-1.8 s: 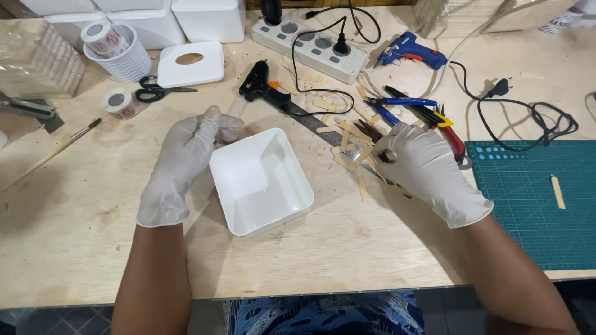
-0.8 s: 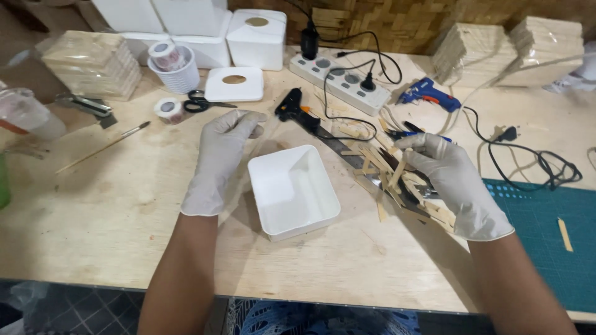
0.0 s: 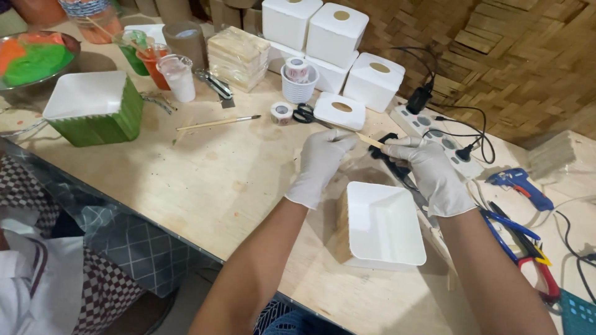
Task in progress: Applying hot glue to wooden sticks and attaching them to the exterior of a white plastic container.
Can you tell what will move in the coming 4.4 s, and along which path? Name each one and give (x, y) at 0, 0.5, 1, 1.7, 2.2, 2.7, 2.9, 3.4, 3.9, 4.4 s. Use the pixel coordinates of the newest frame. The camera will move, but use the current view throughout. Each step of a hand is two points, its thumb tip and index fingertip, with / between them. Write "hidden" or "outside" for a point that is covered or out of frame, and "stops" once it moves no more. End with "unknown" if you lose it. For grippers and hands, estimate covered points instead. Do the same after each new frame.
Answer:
black hot glue gun: (386, 152) (384, 147) (434, 140) (421, 159) (418, 160) (419, 160) (419, 160) (422, 160) (418, 161) (417, 161)
pointed wooden craft stick: (370, 140) (346, 122) (355, 121) (368, 150) (367, 150) (371, 150) stops
left hand: (359, 145)/(355, 141) (339, 128)/(336, 124) (344, 125)/(339, 123) (362, 151)/(360, 150) (366, 152)/(364, 150) (369, 154)/(368, 151) (370, 154)/(368, 151) (373, 153)/(370, 152) (373, 153)/(370, 153) (368, 155)/(366, 152)
right hand: (378, 150)/(383, 143) (374, 164)/(394, 155) (411, 159)/(425, 148) (412, 166)/(416, 180) (408, 167)/(411, 181) (410, 167)/(411, 179) (411, 168)/(414, 180) (410, 170)/(418, 189) (410, 175)/(416, 194) (408, 175)/(415, 192)

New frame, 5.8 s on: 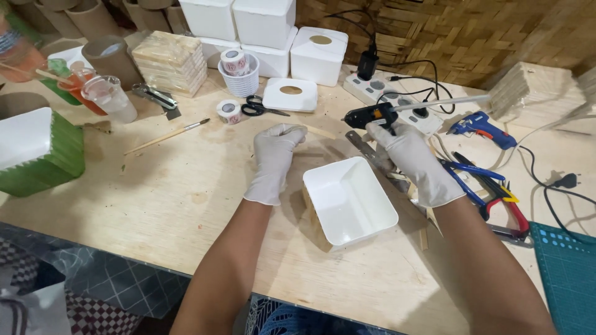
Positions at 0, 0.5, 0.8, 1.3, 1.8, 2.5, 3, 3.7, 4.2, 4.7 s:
white plastic container partly clad with sticks: (348, 202) (348, 202) (348, 202) (348, 202) (337, 192) (370, 215) (372, 231) (376, 242) (380, 243) (381, 247)
black hot glue gun: (372, 116) (353, 111) (350, 118) stops
pointed wooden craft stick: (317, 131) (314, 113) (325, 119) (402, 180) (481, 233) (393, 265) (380, 276) (376, 281) stops
left hand: (307, 134)/(305, 135) (297, 117)/(294, 122) (308, 120)/(304, 125) (391, 162)/(388, 148) (402, 233)/(368, 219) (371, 272)/(377, 252) (369, 287)/(374, 258) (370, 297)/(378, 260) (371, 287)/(385, 260) (370, 286)/(385, 261)
right hand: (365, 128)/(372, 139) (355, 124)/(363, 117) (362, 105)/(375, 110) (412, 201)/(410, 184) (485, 260)/(472, 252) (410, 292)/(430, 279) (408, 278)/(411, 271) (408, 294)/(406, 277) (413, 286)/(405, 279) (407, 290)/(406, 281)

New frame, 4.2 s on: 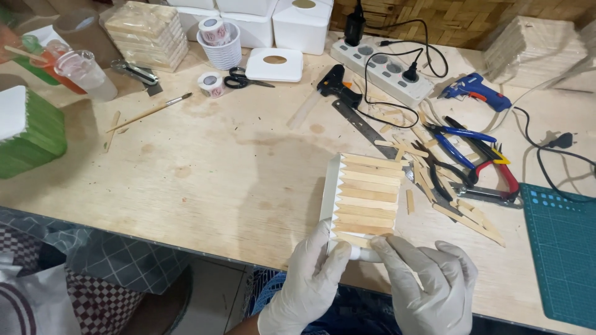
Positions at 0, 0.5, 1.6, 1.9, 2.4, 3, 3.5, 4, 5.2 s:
white plastic container partly clad with sticks: (361, 205) (363, 208) (361, 205) (360, 207) (362, 210) (361, 211) (357, 207) (359, 207) (356, 191)
pointed wooden craft stick: (355, 239) (356, 242) (354, 244) (358, 248) (357, 251) (357, 253) (354, 251) (355, 248) (356, 231)
left hand: (346, 242)/(361, 217) (345, 242)/(362, 218) (338, 245)/(345, 233) (338, 249)/(334, 216) (332, 251)/(339, 219) (340, 255)/(335, 219) (337, 254)/(327, 227) (332, 248)/(355, 221) (339, 232)/(333, 213)
right hand: (394, 244)/(383, 236) (389, 248)/(384, 238) (374, 250)/(382, 242) (395, 248)/(406, 243) (381, 251)/(402, 250) (378, 253)/(400, 253) (374, 251)/(397, 250) (386, 252)/(395, 249) (376, 234)/(390, 228)

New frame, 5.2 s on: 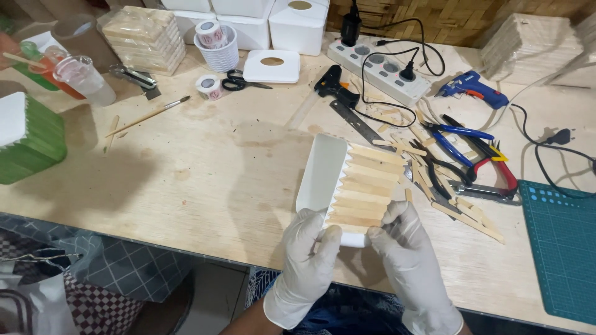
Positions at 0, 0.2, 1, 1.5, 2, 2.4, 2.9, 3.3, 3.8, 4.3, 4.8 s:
white plastic container partly clad with sticks: (350, 189) (361, 144) (340, 115) (341, 115) (343, 117) (341, 119) (338, 119) (305, 122) (369, 141) (358, 152) (315, 155)
pointed wooden craft stick: (350, 228) (355, 183) (338, 146) (337, 149) (343, 155) (341, 156) (338, 158) hidden hidden hidden hidden
left hand: (333, 230)/(326, 211) (338, 181)/(348, 178) (331, 146)/(328, 122) (328, 151)/(322, 125) (341, 157)/(335, 136) (348, 154)/(343, 133) (347, 156)/(345, 138) (323, 160)/(315, 143) (376, 196)/(358, 142) (362, 168)/(366, 148) (327, 182)/(324, 182)
right hand: (370, 231)/(384, 225) (378, 190)/(388, 179) (347, 156)/(366, 115) (341, 157)/(364, 121) (340, 154)/(364, 124) (340, 156)/(360, 131) (337, 155)/(357, 132) (328, 185)/(380, 108) (398, 143)/(409, 102) (362, 193)/(402, 99) (431, 117)/(416, 105)

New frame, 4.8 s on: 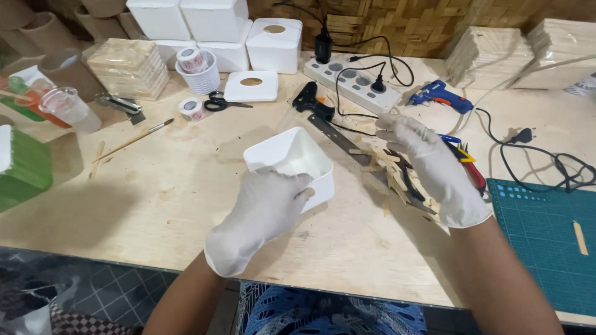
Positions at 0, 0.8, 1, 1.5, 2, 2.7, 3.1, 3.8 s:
pointed wooden craft stick: hidden hidden hidden hidden hidden (261, 117) (260, 105) (255, 106)
left hand: (303, 193)/(301, 193) (312, 186)/(312, 165) (281, 136)/(276, 117) (270, 126)/(274, 136) (265, 119)/(268, 121) (251, 114)/(257, 119) (251, 114)/(252, 118) (239, 114)/(241, 115)
right hand: (393, 126)/(382, 116) (424, 160)/(421, 155) (430, 158)/(426, 153) (394, 161)/(399, 152) (328, 126)/(327, 118) (292, 112)/(291, 108) (299, 112)/(284, 76) (308, 112)/(329, 94)

